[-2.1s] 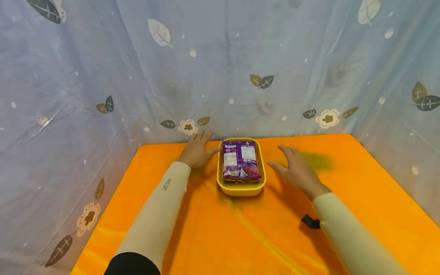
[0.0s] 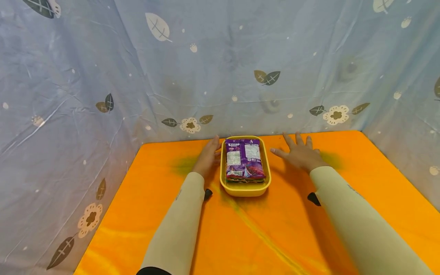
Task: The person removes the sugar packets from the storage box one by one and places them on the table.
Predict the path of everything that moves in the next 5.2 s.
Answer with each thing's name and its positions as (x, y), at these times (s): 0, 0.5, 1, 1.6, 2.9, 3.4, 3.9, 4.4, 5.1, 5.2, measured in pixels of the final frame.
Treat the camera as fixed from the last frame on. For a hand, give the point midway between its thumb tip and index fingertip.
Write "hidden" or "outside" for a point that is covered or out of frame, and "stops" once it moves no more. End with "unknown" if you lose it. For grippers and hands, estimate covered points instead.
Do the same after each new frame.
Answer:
purple candy packet: (245, 160) (245, 160) (245, 160) (245, 160) (241, 162) (241, 161) (242, 161) (245, 156) (263, 148) (267, 147)
left hand: (219, 137) (226, 150) stops
right hand: (281, 140) (277, 137) (269, 126) (255, 134) (246, 147) (239, 158) (239, 157) (247, 149) (265, 141) (269, 140)

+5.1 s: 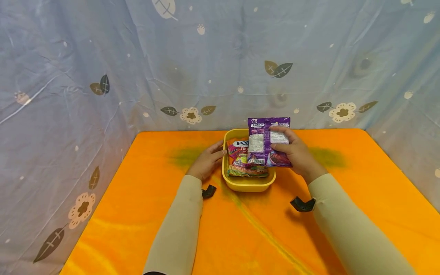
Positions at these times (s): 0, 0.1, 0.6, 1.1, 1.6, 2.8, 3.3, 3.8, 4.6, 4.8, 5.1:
purple candy packet: (269, 142) (273, 141) (286, 141) (295, 141) (292, 146) (288, 147) stops
right hand: (273, 135) (277, 134) (291, 134) (300, 133) (294, 140) (295, 141) (308, 142) (318, 144) (312, 134) (307, 131) (296, 129)

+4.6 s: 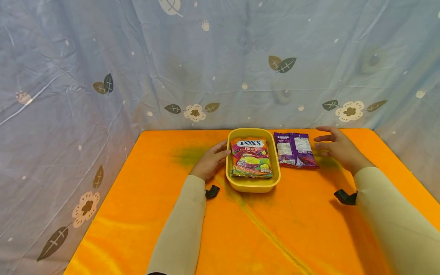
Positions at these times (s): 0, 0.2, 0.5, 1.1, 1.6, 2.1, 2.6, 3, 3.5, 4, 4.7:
right hand: (318, 134) (313, 132) (302, 130) (273, 130) (263, 133) (256, 137) (253, 140) (251, 142) (245, 150) stops

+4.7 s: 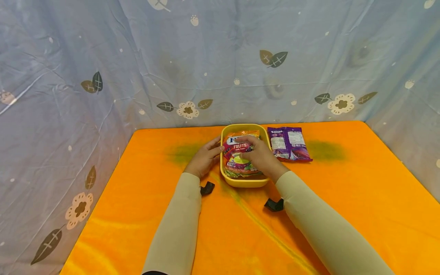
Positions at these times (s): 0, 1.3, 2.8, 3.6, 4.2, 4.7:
red and orange Fox's Fruits candy packet: (243, 153) (247, 142) (290, 132) (309, 135) (320, 137) (327, 141)
right hand: (239, 147) (246, 135) (291, 121) (310, 125) (320, 127) (327, 131)

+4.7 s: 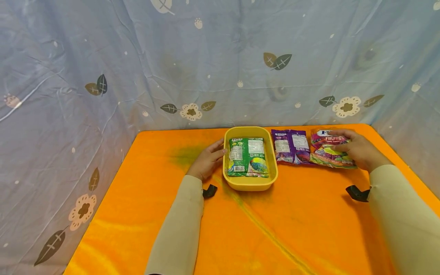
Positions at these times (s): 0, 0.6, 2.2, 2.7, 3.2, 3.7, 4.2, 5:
right hand: (333, 137) (332, 140) (327, 132) (302, 128) (285, 131) (267, 136) (254, 141) (248, 147)

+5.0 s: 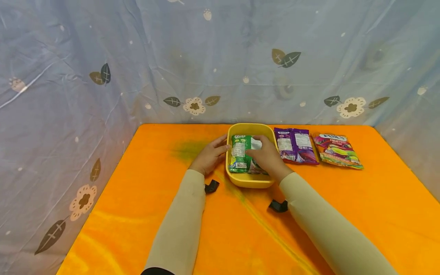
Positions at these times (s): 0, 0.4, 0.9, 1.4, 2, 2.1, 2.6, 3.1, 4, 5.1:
green candy packet: (249, 154) (249, 156) (249, 158) (249, 158) (249, 155) (249, 155) (248, 152) (248, 149) (248, 147) (285, 145)
right hand: (251, 143) (249, 144) (245, 146) (244, 149) (244, 146) (245, 146) (245, 143) (248, 138) (251, 135) (289, 133)

